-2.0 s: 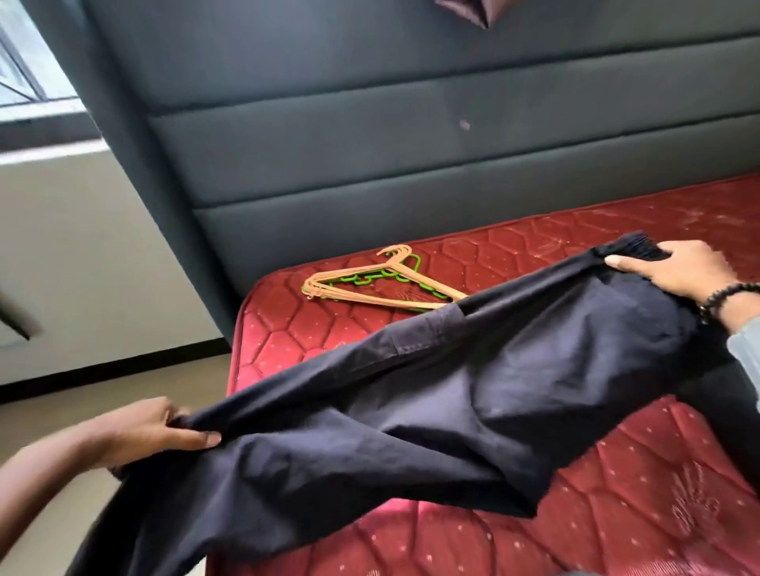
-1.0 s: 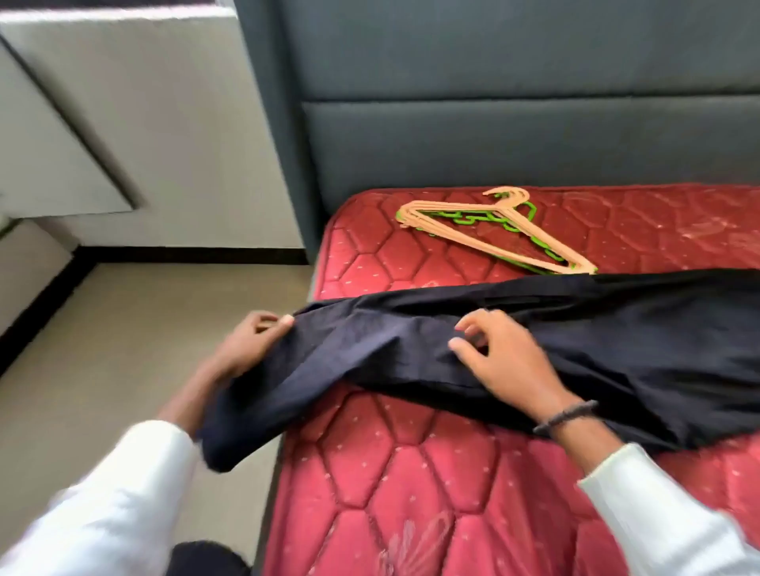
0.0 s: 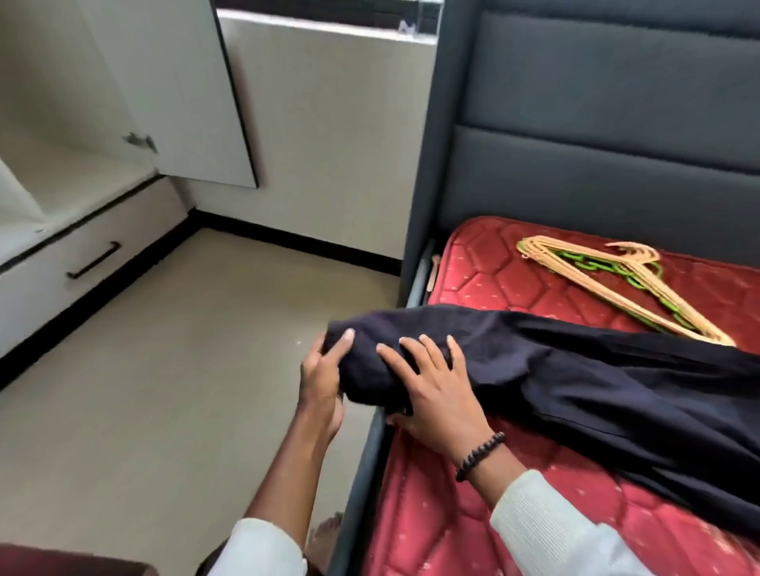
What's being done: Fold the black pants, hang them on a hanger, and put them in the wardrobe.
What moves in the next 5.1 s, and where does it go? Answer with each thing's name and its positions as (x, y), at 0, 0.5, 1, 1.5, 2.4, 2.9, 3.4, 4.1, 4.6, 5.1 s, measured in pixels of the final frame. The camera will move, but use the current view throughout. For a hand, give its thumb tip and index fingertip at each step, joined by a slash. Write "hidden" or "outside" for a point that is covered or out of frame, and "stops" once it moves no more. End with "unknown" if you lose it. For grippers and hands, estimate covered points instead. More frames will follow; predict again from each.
black cargo pants with elastic waist: (594, 386) (603, 369) (644, 382) (618, 403) (584, 404) (631, 402) (687, 399) (660, 427) (649, 424) (626, 434)
left hand: (351, 335)/(355, 328) (388, 332)/(386, 349) (364, 286)/(339, 305) (345, 385)/(347, 387) (327, 346)/(329, 370) unknown
right hand: (391, 428)/(387, 355) (460, 251)/(456, 270) (497, 210)/(483, 218) (397, 353)/(393, 302) (336, 417)/(340, 352) unknown

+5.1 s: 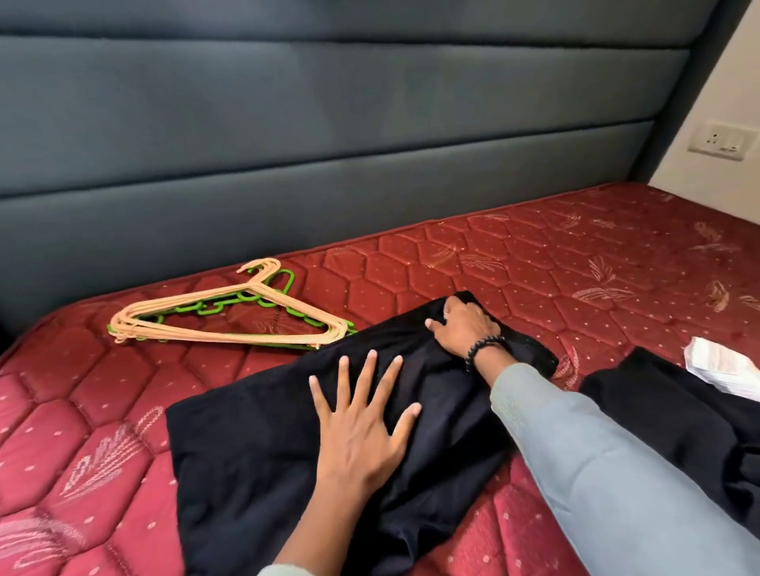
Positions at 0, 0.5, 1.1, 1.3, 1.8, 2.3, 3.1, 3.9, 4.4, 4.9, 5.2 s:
black cargo pants with elastic waist: (356, 439) (362, 438) (241, 529) (244, 529) (266, 506) (260, 501) (277, 509) (277, 509) (278, 476) (271, 480) (189, 502)
peach plastic hanger: (237, 309) (237, 309) (237, 309) (237, 309) (237, 309) (237, 309) (237, 309) (139, 440) (189, 508) (157, 513) (110, 575)
left hand: (415, 408)/(396, 363) (242, 433)/(202, 414) outside outside/(57, 523) outside outside (221, 439)/(230, 434) (87, 531)/(157, 494) outside/(200, 549) outside/(164, 564) outside
right hand: (426, 317)/(446, 312) (456, 339)/(494, 321) (369, 454)/(421, 400) (123, 555)/(165, 468) (333, 444)/(345, 398) (281, 539)/(291, 473) (315, 324)/(330, 316) (201, 572)/(187, 534) (384, 496)/(461, 448) (338, 485)/(392, 438) outside

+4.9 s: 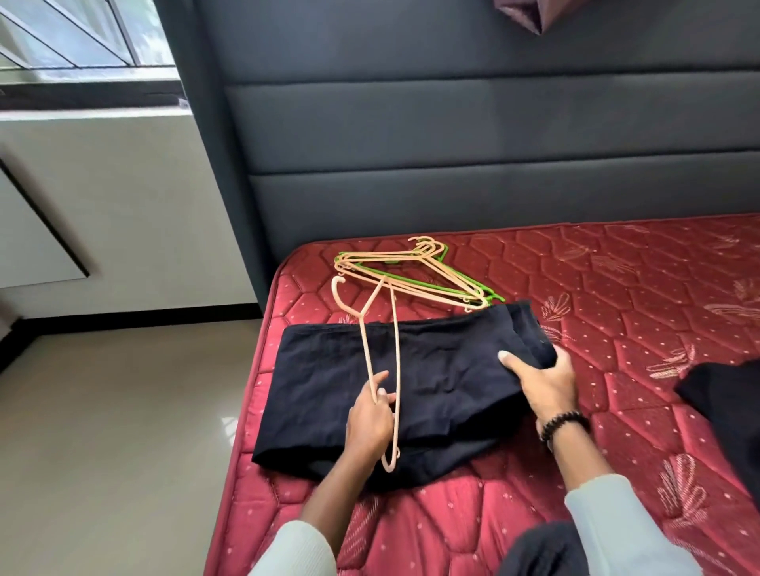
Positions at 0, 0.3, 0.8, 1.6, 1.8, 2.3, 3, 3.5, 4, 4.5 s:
black cargo pants with elastic waist: (410, 386) (361, 379) (362, 371) (339, 387) (326, 411) (330, 411) (321, 406) (306, 395) (267, 373) (356, 456)
peach plastic hanger: (378, 356) (366, 369) (286, 377) (277, 399) (285, 405) (321, 405) (408, 395) (401, 395) (253, 248) (328, 324)
left hand: (381, 390)/(391, 373) (380, 400)/(364, 356) (263, 438)/(274, 367) (249, 471)/(263, 405) (277, 475)/(284, 408) (279, 381)/(227, 389) (230, 384)/(200, 367) (356, 490)/(352, 489) (66, 281)/(88, 283) (252, 478)/(247, 428)
right hand: (495, 356)/(529, 345) (377, 389)/(375, 343) (287, 418)/(280, 399) (250, 465)/(234, 426) (271, 402)/(260, 380) (325, 366)/(316, 383) (429, 374)/(405, 389) (414, 371)/(410, 342) (234, 199)/(263, 228) (322, 266)/(332, 312)

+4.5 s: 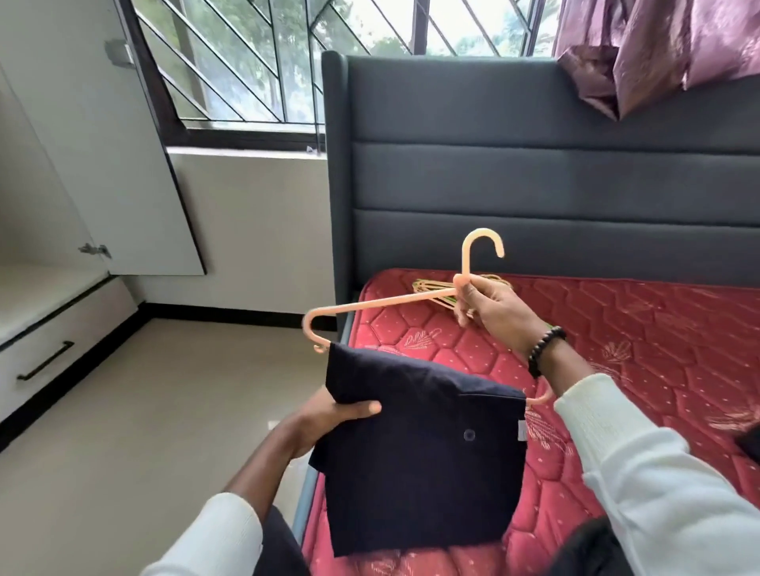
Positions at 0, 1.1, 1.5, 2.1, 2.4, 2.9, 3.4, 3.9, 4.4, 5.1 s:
black cargo pants with elastic waist: (422, 451) (369, 332) (253, 147) outside outside outside outside outside outside outside
peach plastic hanger: (439, 321) (385, 228) (252, 25) outside outside outside outside outside outside outside
left hand: (384, 414)/(378, 383) (334, 288)/(337, 287) (217, 114)/(222, 136) outside outside outside outside outside outside outside
right hand: (454, 275)/(456, 307) (387, 199)/(389, 223) (256, 18)/(266, 50) outside outside outside outside outside outside outside

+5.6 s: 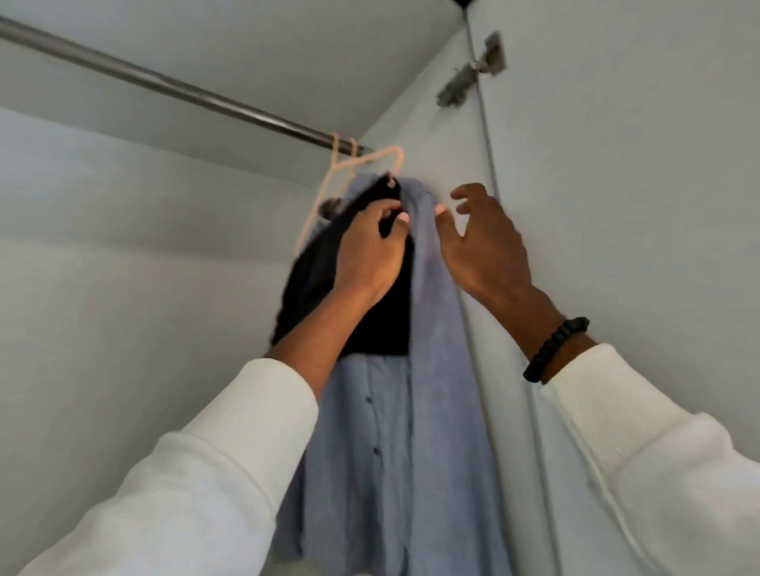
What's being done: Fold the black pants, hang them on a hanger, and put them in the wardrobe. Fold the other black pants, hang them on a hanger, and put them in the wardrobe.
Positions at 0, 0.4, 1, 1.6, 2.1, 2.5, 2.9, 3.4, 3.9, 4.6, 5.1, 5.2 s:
left hand: (402, 217)/(399, 208) outside unknown
right hand: (442, 207)/(454, 195) outside unknown

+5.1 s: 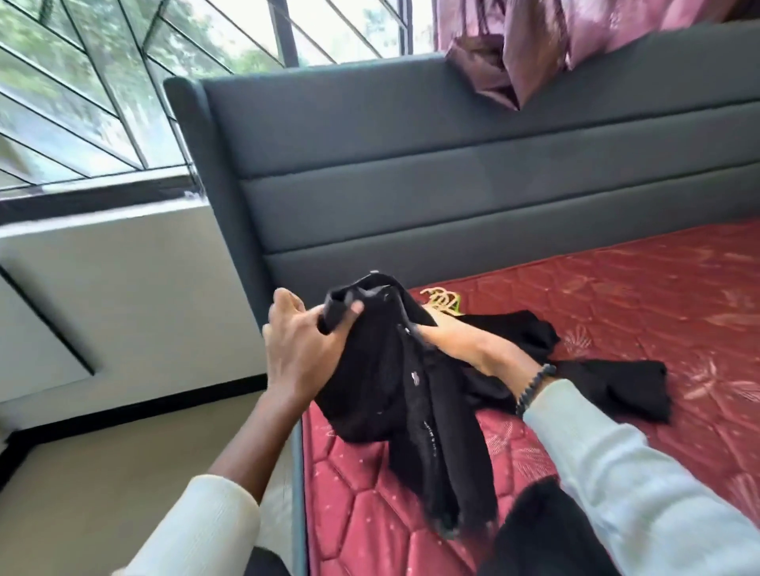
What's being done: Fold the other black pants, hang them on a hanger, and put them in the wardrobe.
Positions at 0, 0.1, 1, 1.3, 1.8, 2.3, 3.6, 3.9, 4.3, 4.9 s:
black trousers with belt loops: (427, 392) (426, 395) (422, 399) (427, 406) (433, 392) (432, 398) (384, 303) (410, 288) (402, 331) (411, 350)
left hand: (359, 310)/(338, 325) (357, 299)/(345, 322) (339, 328)/(341, 329) (361, 356)/(361, 355) (398, 366)/(402, 341) (440, 438)/(401, 368) (313, 154)/(334, 111) (315, 165)/(304, 121) (320, 211)/(315, 181) (324, 256)/(336, 223)
right hand: (396, 331)/(395, 329) (423, 350)/(429, 325) (440, 350)/(457, 347) (433, 395)/(443, 373) (411, 345)/(405, 315) (410, 367)/(404, 346) (407, 212)/(389, 189) (422, 175)/(434, 136) (441, 232)/(461, 206) (405, 245)/(446, 236)

